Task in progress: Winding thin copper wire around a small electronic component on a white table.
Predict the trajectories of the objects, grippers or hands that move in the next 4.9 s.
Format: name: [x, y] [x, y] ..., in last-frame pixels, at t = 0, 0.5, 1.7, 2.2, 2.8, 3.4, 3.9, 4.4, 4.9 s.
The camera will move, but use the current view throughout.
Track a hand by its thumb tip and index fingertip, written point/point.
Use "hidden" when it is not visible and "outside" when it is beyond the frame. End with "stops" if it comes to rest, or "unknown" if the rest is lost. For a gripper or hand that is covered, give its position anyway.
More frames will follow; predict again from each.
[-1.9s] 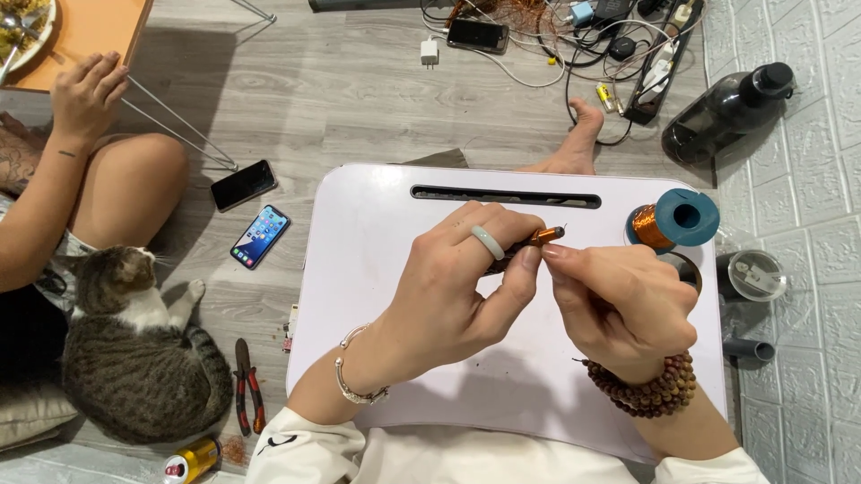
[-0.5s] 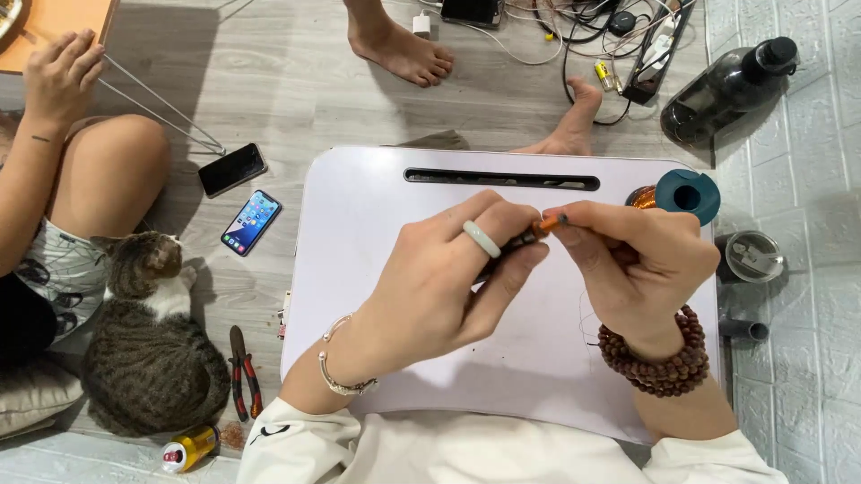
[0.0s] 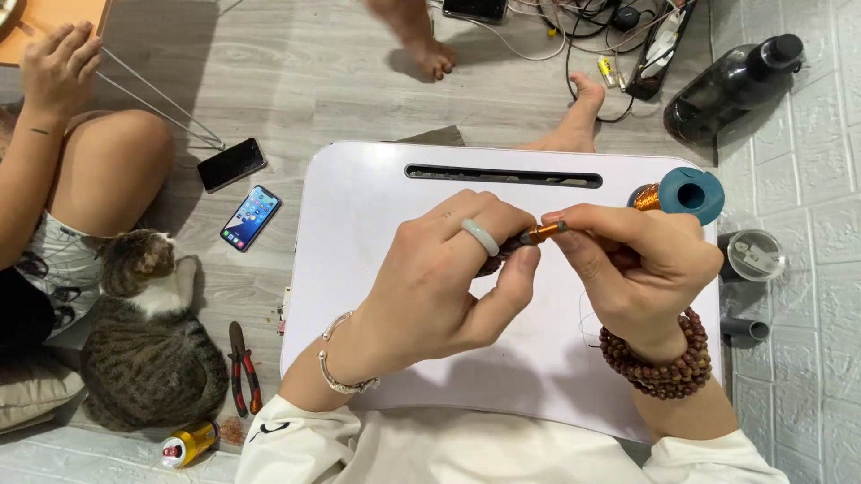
small dark component with copper coil tip: [526, 238] [544, 275] [517, 239] [527, 229] [526, 236] [530, 242] [524, 243] [512, 246] [508, 251]
thin copper wire strand: [581, 316] [551, 241] [574, 299] [595, 229] [551, 241] [540, 252] [542, 253] [534, 254] hidden
left hand: [527, 256]/[531, 240] [531, 288]/[530, 277] [519, 252]/[520, 222] [524, 235]/[530, 208] [528, 255]/[546, 225] [521, 253]/[545, 243] [516, 251]/[542, 246] [516, 267]/[524, 264] [514, 273]/[516, 273]
right hand: [553, 231]/[566, 218] [547, 219]/[566, 212] [549, 226]/[552, 213] [549, 259]/[597, 193] [571, 253]/[565, 242] [562, 261]/[553, 257] [562, 265]/[555, 261] [562, 261]/[549, 258] [553, 264]/[546, 259]

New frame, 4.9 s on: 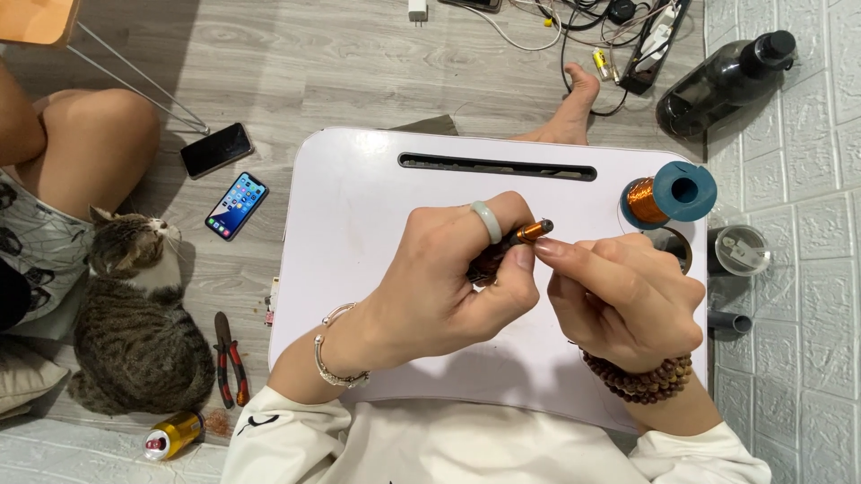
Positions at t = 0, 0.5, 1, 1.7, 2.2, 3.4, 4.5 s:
small dark component with copper coil tip: [511, 241] [511, 242] [507, 240] [512, 224] [522, 226] [527, 213] [553, 255]
thin copper wire strand: hidden hidden hidden hidden hidden [547, 223] [588, 309]
left hand: [517, 264]/[519, 263] [518, 260]/[520, 260] [516, 258]/[522, 258] [511, 238]/[529, 233] [525, 241]/[544, 222] [537, 230]/[539, 202] [546, 249]/[534, 234]
right hand: [554, 254]/[549, 249] [553, 261]/[546, 250] [555, 263]/[555, 241] [557, 247]/[549, 235] [560, 262]/[550, 238] [559, 245]/[567, 230] [551, 240]/[569, 233]

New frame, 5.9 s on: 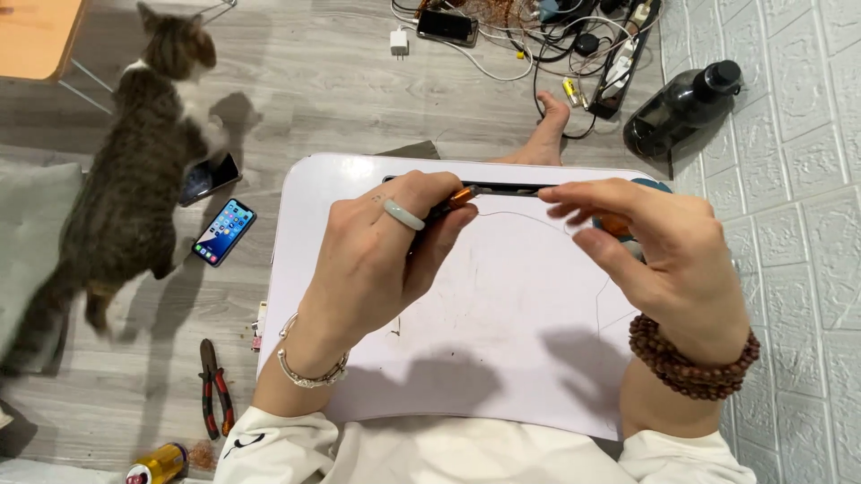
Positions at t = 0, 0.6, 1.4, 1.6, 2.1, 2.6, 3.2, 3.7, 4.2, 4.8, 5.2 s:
small dark component with copper coil tip: [445, 206] [435, 201] [449, 218] [420, 204] [443, 206] [446, 202] [438, 198] [440, 199] [412, 226] [446, 216] [473, 227]
thin copper wire strand: [531, 219] [524, 216] [549, 213] [550, 210] hidden hidden [486, 197] [534, 265] [513, 191] [514, 296] [506, 275]
left hand: [470, 211]/[460, 188] [462, 203]/[451, 186] [471, 232]/[462, 217] [445, 214]/[437, 196] [455, 216]/[453, 201] [458, 210]/[449, 208] [453, 207]/[445, 192] [446, 196]/[453, 193] [424, 223]/[418, 213] [457, 220]/[444, 212] [486, 235]/[476, 218]
right hand: [574, 243]/[557, 198] [550, 237]/[533, 217] [608, 161]/[614, 165] [596, 174]/[607, 171] [483, 275]/[511, 184] [480, 233]/[481, 204] [509, 190]/[498, 185] [520, 177]/[509, 177] [527, 183]/[522, 189] [544, 246]/[560, 151] [502, 243]/[497, 231]

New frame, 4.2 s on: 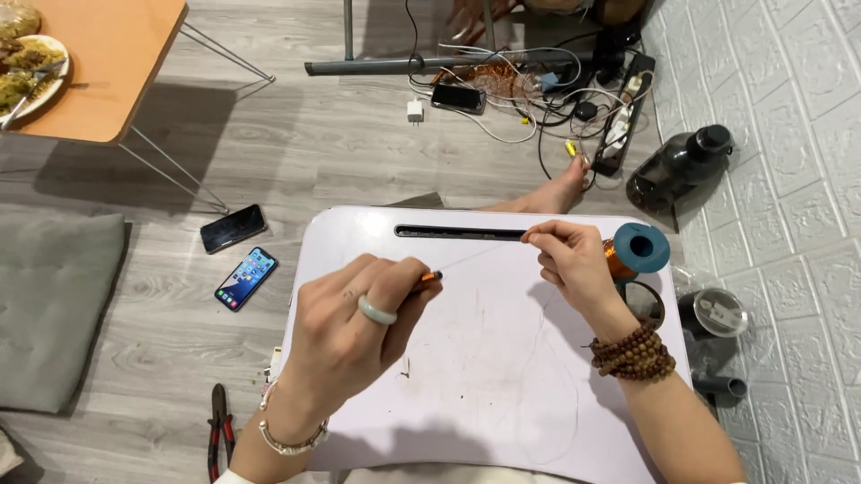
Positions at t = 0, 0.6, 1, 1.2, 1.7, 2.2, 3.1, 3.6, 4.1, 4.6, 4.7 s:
small dark component with copper coil tip: [421, 282] [452, 273] [476, 284] [468, 289] [476, 284] [472, 288] [482, 277] [487, 274] [489, 274] [479, 268] [478, 270]
thin copper wire strand: [518, 245] [513, 350] [507, 328] [507, 346] [495, 336] [491, 334] [494, 329] [505, 326] [508, 329] [490, 326] [492, 330]
left hand: [433, 279]/[426, 272] [462, 277]/[450, 270] [488, 291]/[478, 277] [463, 307]/[474, 306] [468, 274]/[493, 290] [472, 273]/[489, 304] [479, 271]/[493, 299] [481, 267]/[496, 297] [483, 268]/[497, 299] [474, 264]/[488, 290] [475, 268]/[493, 290]
right hand: [532, 238]/[527, 243] [544, 301]/[556, 218] [504, 297]/[500, 287] [504, 289]/[500, 285] [514, 285]/[506, 290] [515, 286]/[506, 290] [501, 278]/[499, 273] [502, 271]/[506, 276] [500, 273]/[509, 273] [504, 280]/[501, 280] [509, 286]/[500, 286]

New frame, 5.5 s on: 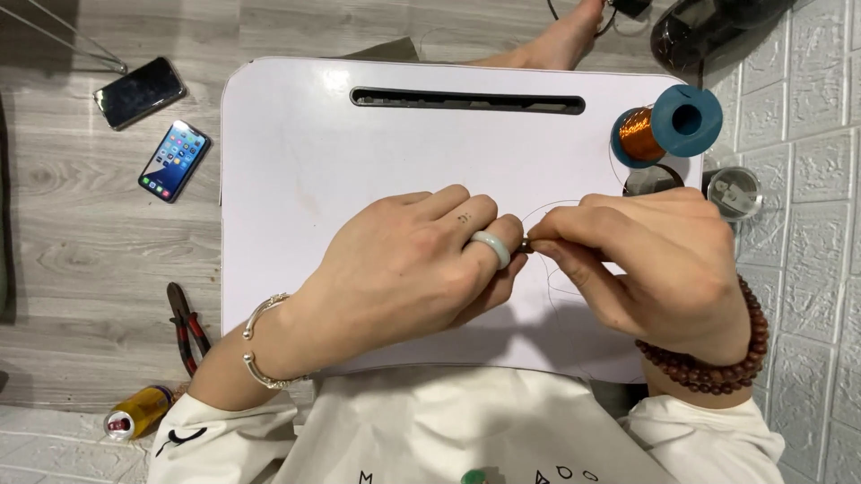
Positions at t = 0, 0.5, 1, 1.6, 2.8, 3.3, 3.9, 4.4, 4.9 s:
small dark component with copper coil tip: [522, 247] [520, 262] [534, 278] [485, 225] [523, 293] [522, 295] [499, 286] [459, 252] [478, 287]
thin copper wire strand: [545, 262] [532, 240] [534, 249] [513, 266] [538, 245] [528, 242] [524, 232] [520, 264] [515, 235]
left hand: [510, 252]/[493, 232] [511, 267]/[471, 260] [512, 264]/[504, 249] [491, 245]/[498, 201] [530, 313]/[543, 295] [527, 316]/[539, 298] [504, 310]/[512, 286] [472, 273]/[474, 236] [498, 321]/[498, 292]
right hand: [544, 242]/[542, 232] [537, 235]/[542, 226] [541, 232]/[540, 225] [534, 229]/[537, 215] [535, 223]/[553, 216] [525, 215]/[541, 208] [541, 202]/[547, 192] [519, 231]/[520, 219] [524, 222]/[524, 212]

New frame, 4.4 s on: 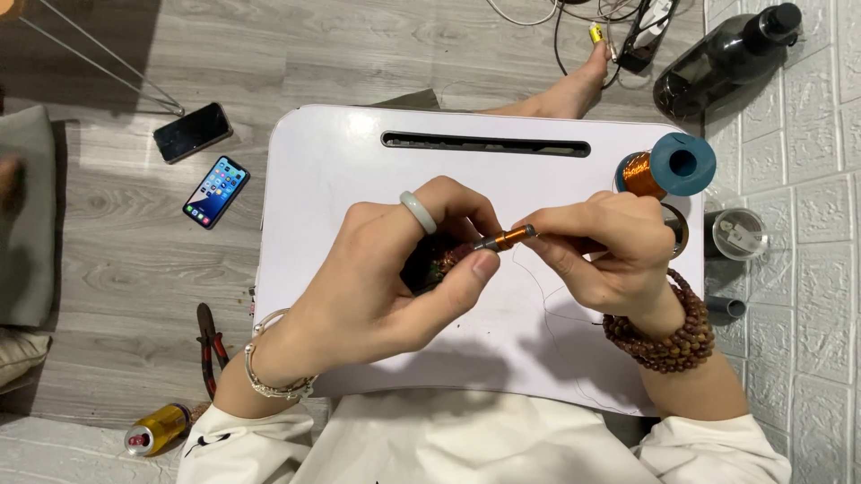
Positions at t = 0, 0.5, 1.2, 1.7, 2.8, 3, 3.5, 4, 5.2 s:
small dark component with copper coil tip: [478, 247] [493, 277] [499, 253] [520, 258] [508, 246] [507, 252] [504, 263] [513, 278] [510, 274]
thin copper wire strand: [530, 273] [526, 245] [575, 230] [532, 300] [534, 302] [534, 281] [538, 289] [542, 297] [552, 312]
left hand: [488, 266]/[491, 234] [510, 305]/[511, 282] [511, 272]/[516, 244] [526, 269]/[528, 246] [515, 264]/[531, 231] [519, 272]/[523, 246] [527, 285]/[519, 257] [506, 291]/[525, 284] [521, 291]/[517, 256]
right hand: [529, 244]/[531, 231] [535, 234]/[534, 225] [562, 257]/[559, 187] [541, 273]/[544, 232] [534, 247]/[528, 218] [540, 244]/[525, 230] [544, 265]/[539, 252] [553, 265]/[547, 244] [548, 265]/[540, 255]

